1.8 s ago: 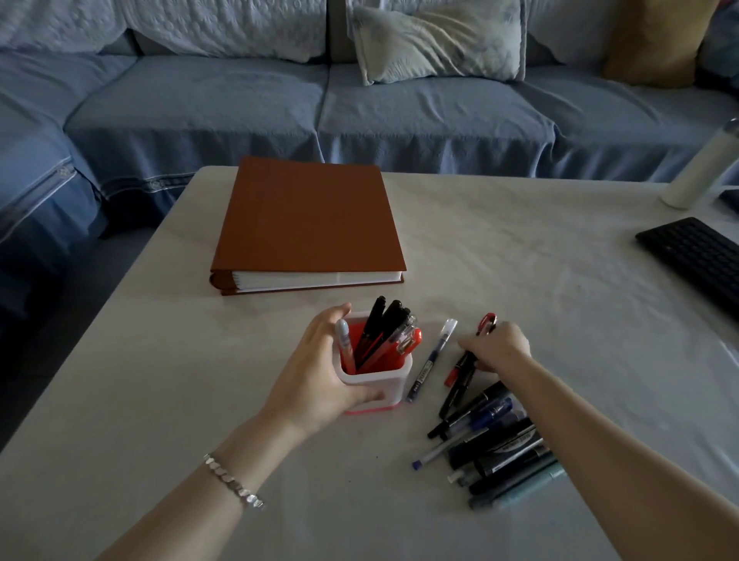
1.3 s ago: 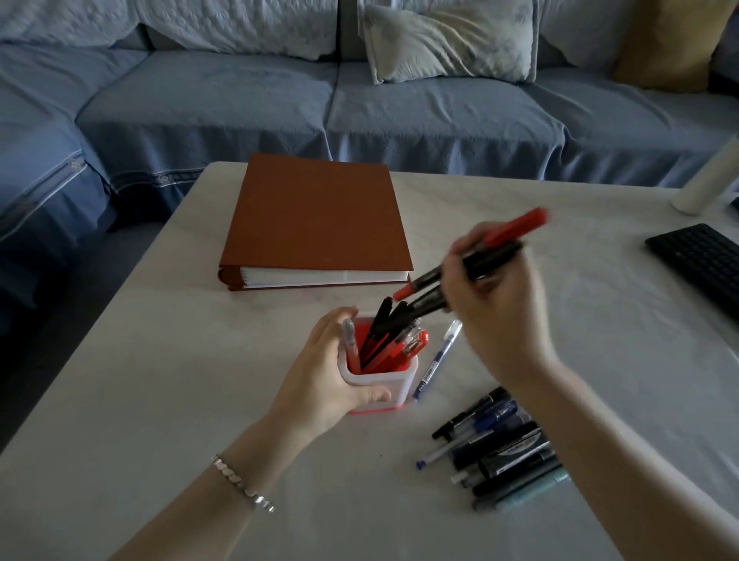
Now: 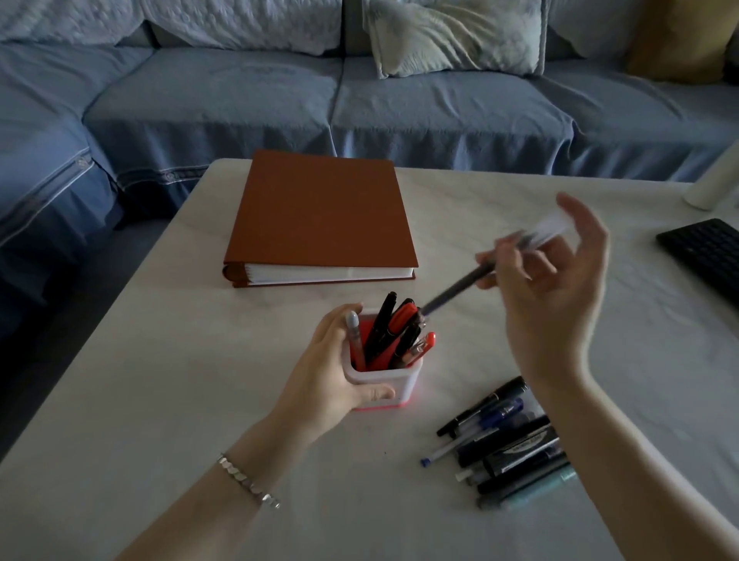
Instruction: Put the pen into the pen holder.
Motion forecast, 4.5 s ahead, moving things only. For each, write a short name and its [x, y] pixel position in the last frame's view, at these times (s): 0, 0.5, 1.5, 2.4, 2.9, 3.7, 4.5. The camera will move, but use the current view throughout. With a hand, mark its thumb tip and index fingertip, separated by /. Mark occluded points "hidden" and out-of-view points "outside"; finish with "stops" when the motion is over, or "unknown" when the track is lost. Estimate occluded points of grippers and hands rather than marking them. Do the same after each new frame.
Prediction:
white and red pen holder: [382, 369] [385, 371] [614, 340] [497, 378] [497, 388] [505, 404] [491, 397]
bunch of black marker, pale blue pen and black pen: [522, 466] [513, 437] [501, 400] [370, 303] [386, 281] [496, 322] [462, 317]
left hand: [398, 396]/[378, 318] [397, 393]/[385, 314] [478, 464]/[461, 405] [379, 284]/[386, 296] [419, 296]/[420, 272] [524, 350]/[518, 320] [473, 318]/[439, 247]
right hand: [496, 249]/[547, 200] [401, 381]/[433, 277] [593, 367]/[637, 329] [493, 422]/[514, 345] [493, 437]/[514, 345] [494, 424]/[511, 359] [491, 429]/[513, 364]

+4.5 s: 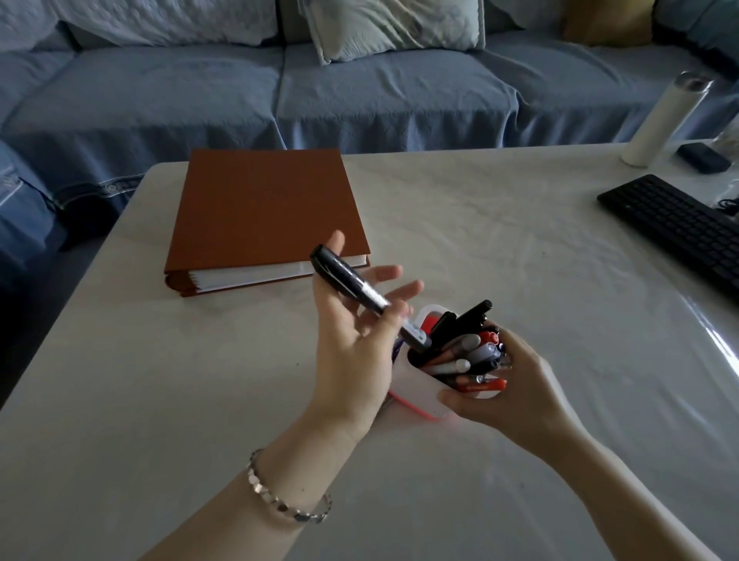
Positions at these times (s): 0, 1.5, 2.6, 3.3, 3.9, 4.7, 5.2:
white and red pen holder: [436, 372] [492, 389] [486, 382] [487, 382] [497, 389] [486, 382] [485, 382]
bunch of black marker, pale blue pen and black pen: [372, 298] hidden [484, 333] [484, 332] [484, 330] [483, 326] [482, 324]
pair of gray pens with clear caps: [370, 337] [370, 337] [375, 335] [408, 264] [449, 305] [489, 345] [489, 347]
pair of blue and white pens: [357, 385] [357, 385] [357, 385] [357, 385] [357, 385] [389, 349] [402, 274]
left hand: [404, 297]/[358, 230] [510, 305]/[518, 259] [379, 341]/[367, 322] [439, 269]/[442, 260] [484, 330]/[507, 302] [375, 357]/[369, 348] [409, 253]/[417, 251]
right hand: [439, 403]/[454, 337] [485, 401]/[498, 343] [485, 402]/[501, 355] [485, 399]/[501, 354] [483, 398]/[499, 349] [482, 397]/[500, 349] [490, 401]/[502, 348]

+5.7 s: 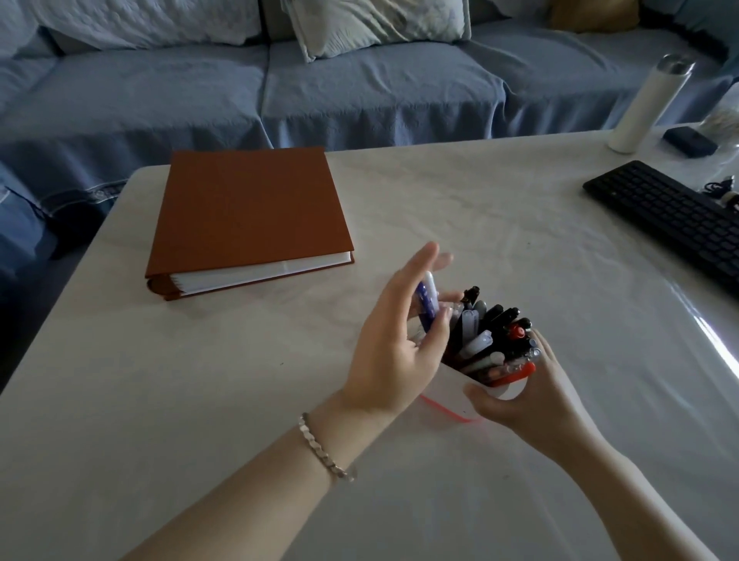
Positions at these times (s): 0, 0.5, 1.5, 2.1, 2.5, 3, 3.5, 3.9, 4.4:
white and red pen holder: [464, 381] [481, 387] [466, 377] [478, 382] [471, 383] [465, 381] [468, 375] [414, 342] [340, 292]
pair of blue and white pens: [428, 303] [487, 352] [474, 355] [487, 356] [484, 358] [486, 358] [481, 358] [420, 324] [331, 255]
bunch of dark gray and translucent pens: [390, 372] [390, 372] [361, 315] [435, 292] [446, 272] [451, 300] [457, 311] [398, 285] [311, 230]
left hand: [445, 303]/[439, 239] [478, 339]/[497, 295] [370, 317]/[374, 327] [465, 290]/[466, 273] [477, 272]/[473, 254] [456, 298]/[471, 247] [441, 308]/[402, 255] [397, 321]/[411, 299] [320, 275]/[328, 245]
right hand: [466, 391]/[480, 347] [464, 392]/[480, 344] [463, 388]/[483, 340] [458, 386]/[482, 335] [462, 387]/[483, 334] [463, 387]/[482, 337] [462, 396]/[494, 328] [417, 359]/[442, 296] [343, 290]/[354, 247]

